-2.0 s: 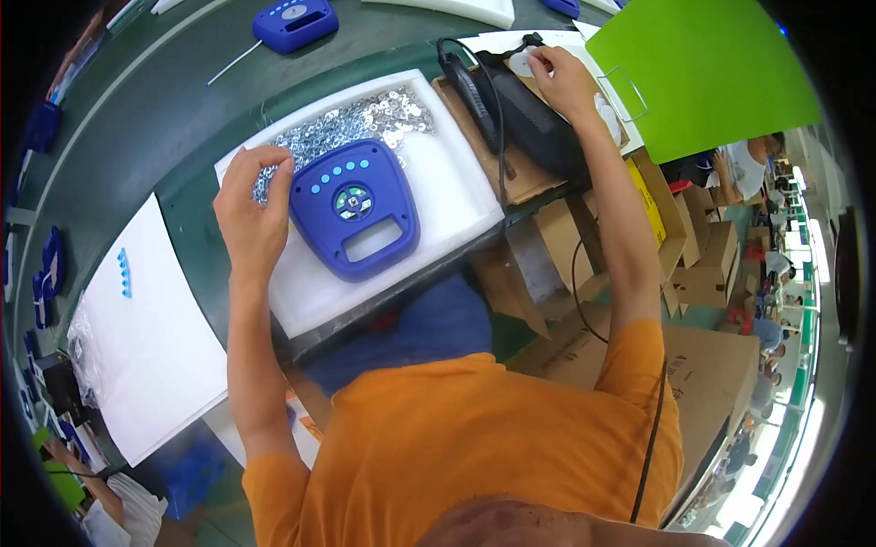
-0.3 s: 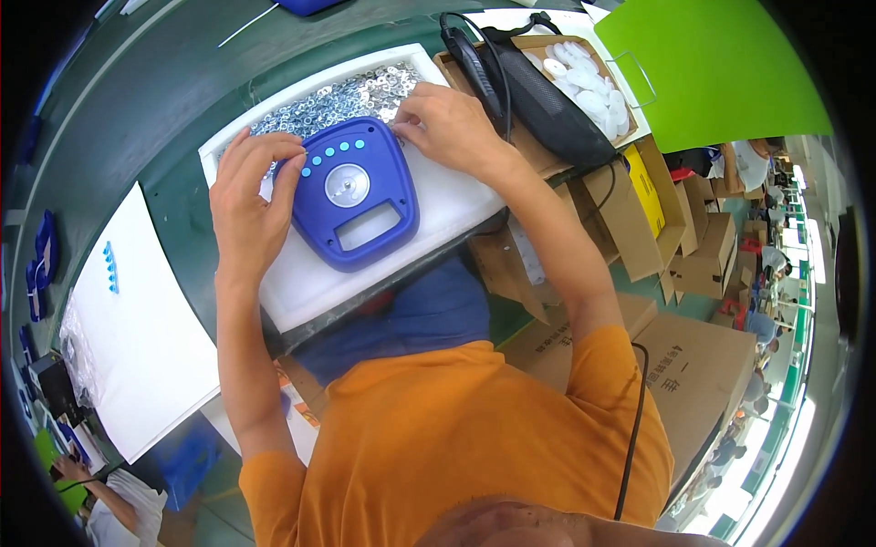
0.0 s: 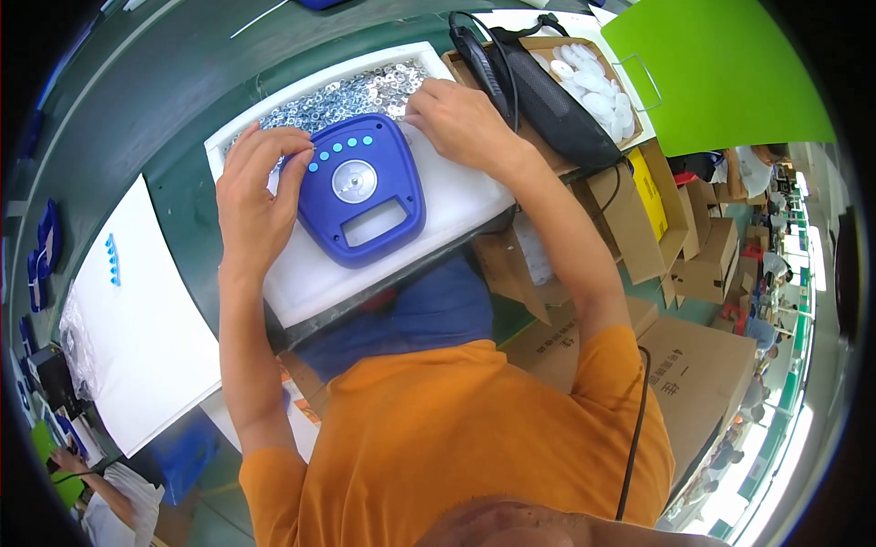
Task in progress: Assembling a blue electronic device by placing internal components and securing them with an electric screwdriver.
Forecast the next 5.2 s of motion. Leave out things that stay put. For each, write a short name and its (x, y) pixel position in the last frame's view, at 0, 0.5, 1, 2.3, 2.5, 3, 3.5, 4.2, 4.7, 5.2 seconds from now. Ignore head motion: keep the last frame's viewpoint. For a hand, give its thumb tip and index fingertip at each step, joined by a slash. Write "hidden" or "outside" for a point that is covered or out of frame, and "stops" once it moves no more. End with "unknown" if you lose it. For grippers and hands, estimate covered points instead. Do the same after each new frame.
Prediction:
black electric screwdriver: (482, 70) (482, 70) (482, 70) (482, 70) (482, 70) (482, 70) (482, 70) (482, 70) (470, 60) (598, 47)
small metal nut: (312, 144) (336, 164) (351, 172) (353, 182) stops
left hand: (302, 151)/(304, 145) (328, 168)/(328, 163) (340, 178)/(343, 172) (302, 189)/(339, 175) (301, 193)/(342, 177) (303, 195)/(339, 180) (307, 202)/(334, 189) (310, 205)/(338, 193) (306, 203)/(332, 194) (319, 193)/(344, 186)
right hand: (408, 119)/(417, 115) (373, 180)/(376, 176) (383, 179)/(381, 171) (382, 214)/(371, 193) (379, 198)/(366, 174) (379, 217)/(375, 187) (378, 236)/(370, 193) (376, 235)/(371, 192) (462, 79)/(481, 63) (594, 31)/(594, 28)

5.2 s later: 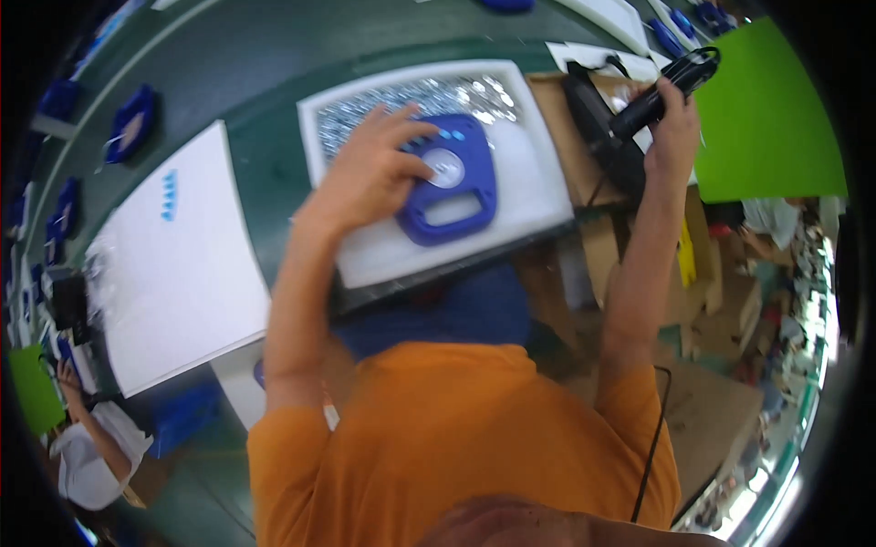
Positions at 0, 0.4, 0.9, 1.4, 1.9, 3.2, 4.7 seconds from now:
blue plastic device casing: (446, 178) (446, 178) (446, 178) (446, 178) (446, 178) (453, 179) outside
blue plastic device casing: (131, 124) (131, 124) (131, 124) (131, 124) (131, 124) (131, 124) (195, 69)
black electric screwdriver: (657, 96) (589, 115) (513, 102) (488, 95) (491, 96) hidden (562, 108)
translucent white plastic disc: (443, 168) (443, 171) (437, 169) (438, 171) (438, 171) (480, 166) outside
left hand: (403, 177)/(426, 176) (394, 174)/(426, 174) (400, 175)/(428, 176) (399, 176)/(430, 177) (398, 175)/(428, 176) (399, 184)/(417, 180) (183, 112)/(178, 103)
right hand: (656, 81)/(656, 78) (551, 84)/(559, 64) (434, 104)/(455, 84) (409, 102)/(426, 93) (416, 101)/(428, 102) (516, 68)/(530, 68) (484, 103)/(485, 104)

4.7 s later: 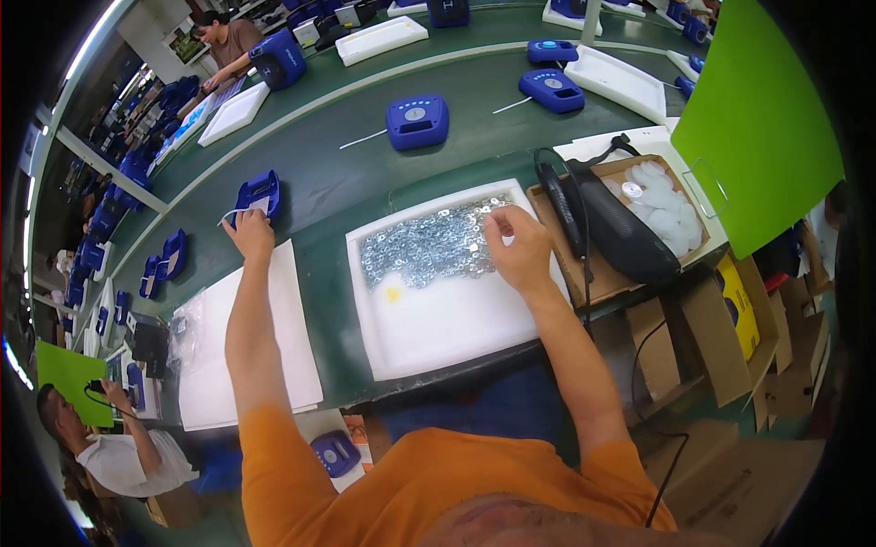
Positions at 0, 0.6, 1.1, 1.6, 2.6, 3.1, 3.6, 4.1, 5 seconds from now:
blue plastic device casing: (257, 198) (345, 326) (407, 297) (445, 296) stops
translucent white plastic disc: hidden hidden hidden hidden hidden hidden (520, 223) (452, 286) (452, 287)
left hand: (255, 226)/(250, 217) (277, 274)/(287, 279) (313, 253)/(358, 258) (371, 283)/(372, 279) (376, 263)/(378, 261) (388, 237)/(385, 237) (398, 246)/(395, 243) stops
right hand: (484, 219)/(486, 219) (393, 308)/(389, 248) (467, 281)/(477, 262) (490, 275)/(510, 280) (604, 188)/(601, 195) (625, 191)/(630, 180) (532, 217)/(537, 213) (461, 270)/(471, 266) (499, 245)/(501, 240)

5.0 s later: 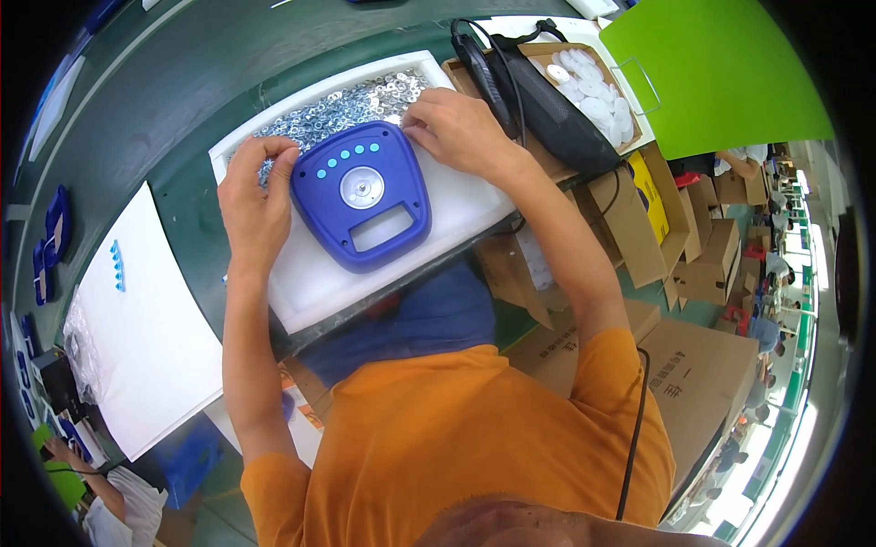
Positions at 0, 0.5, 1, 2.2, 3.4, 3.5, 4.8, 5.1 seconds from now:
small metal washer: hidden hidden (405, 123) (363, 189) hidden hidden hidden hidden
small metal nut: hidden (302, 148) (324, 160) (360, 179) (361, 189) stops
left hand: (292, 150)/(286, 148) (294, 151)/(289, 148) (313, 160)/(311, 159) (352, 177)/(350, 174) (332, 210)/(344, 199) stops
right hand: (411, 130)/(414, 125) (414, 128)/(414, 124) (413, 122)/(418, 118) (388, 196)/(386, 187) (384, 224)/(380, 184) (383, 224)/(378, 183) (381, 251)/(379, 204) (380, 248)/(376, 199)

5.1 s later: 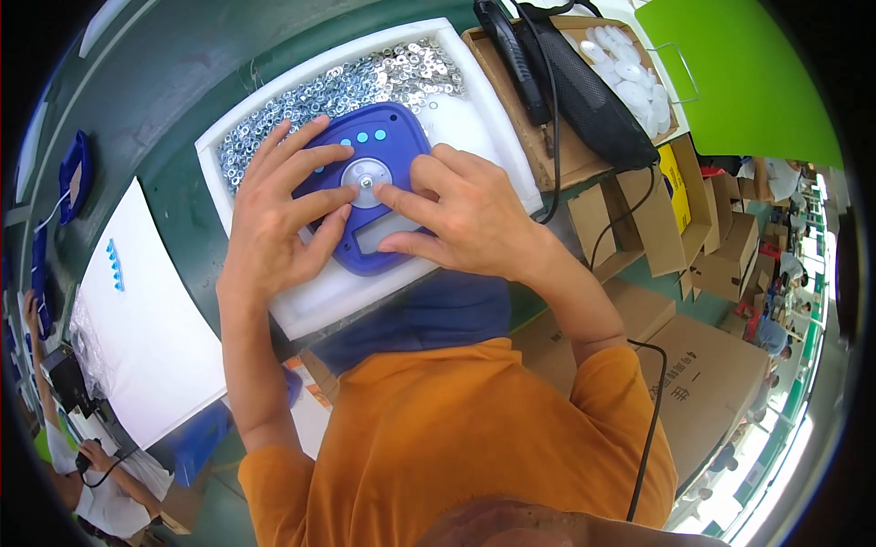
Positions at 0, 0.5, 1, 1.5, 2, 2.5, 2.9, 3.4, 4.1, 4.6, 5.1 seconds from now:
black electric screwdriver: (513, 57) (506, 49) (637, 56) (493, 109) (354, 157) (315, 161) (319, 159) (557, 66) (477, 119) (369, 155) (328, 148)
right hand: (387, 247)/(383, 193) (501, 70)/(524, 57) (611, 26)/(607, 10) (413, 61)/(435, 30) (291, 153)/(319, 101) (268, 180)/(315, 147) (269, 174)/(303, 135) outside (528, 49)/outside (298, 137)/(330, 87) (289, 145)/(303, 115)

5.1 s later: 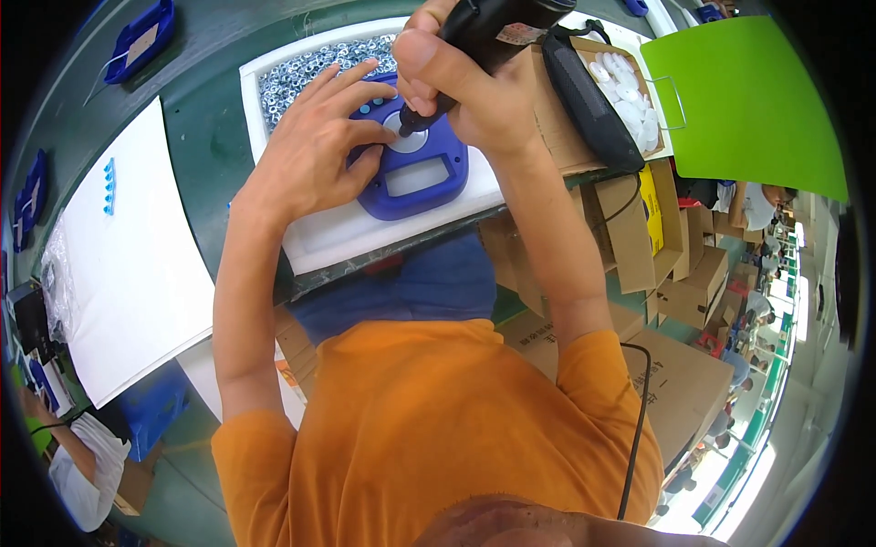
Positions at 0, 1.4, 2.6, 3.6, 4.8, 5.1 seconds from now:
black electric screwdriver: (472, 44) (526, 49) (539, 51) (539, 51) (528, 46) (532, 42)
right hand: (391, 56)/(395, 45) (507, 56)/(520, 56) (424, 75)/(428, 71) (411, 55)/(415, 49) (513, 50)/(537, 40) (517, 53)/(544, 47)

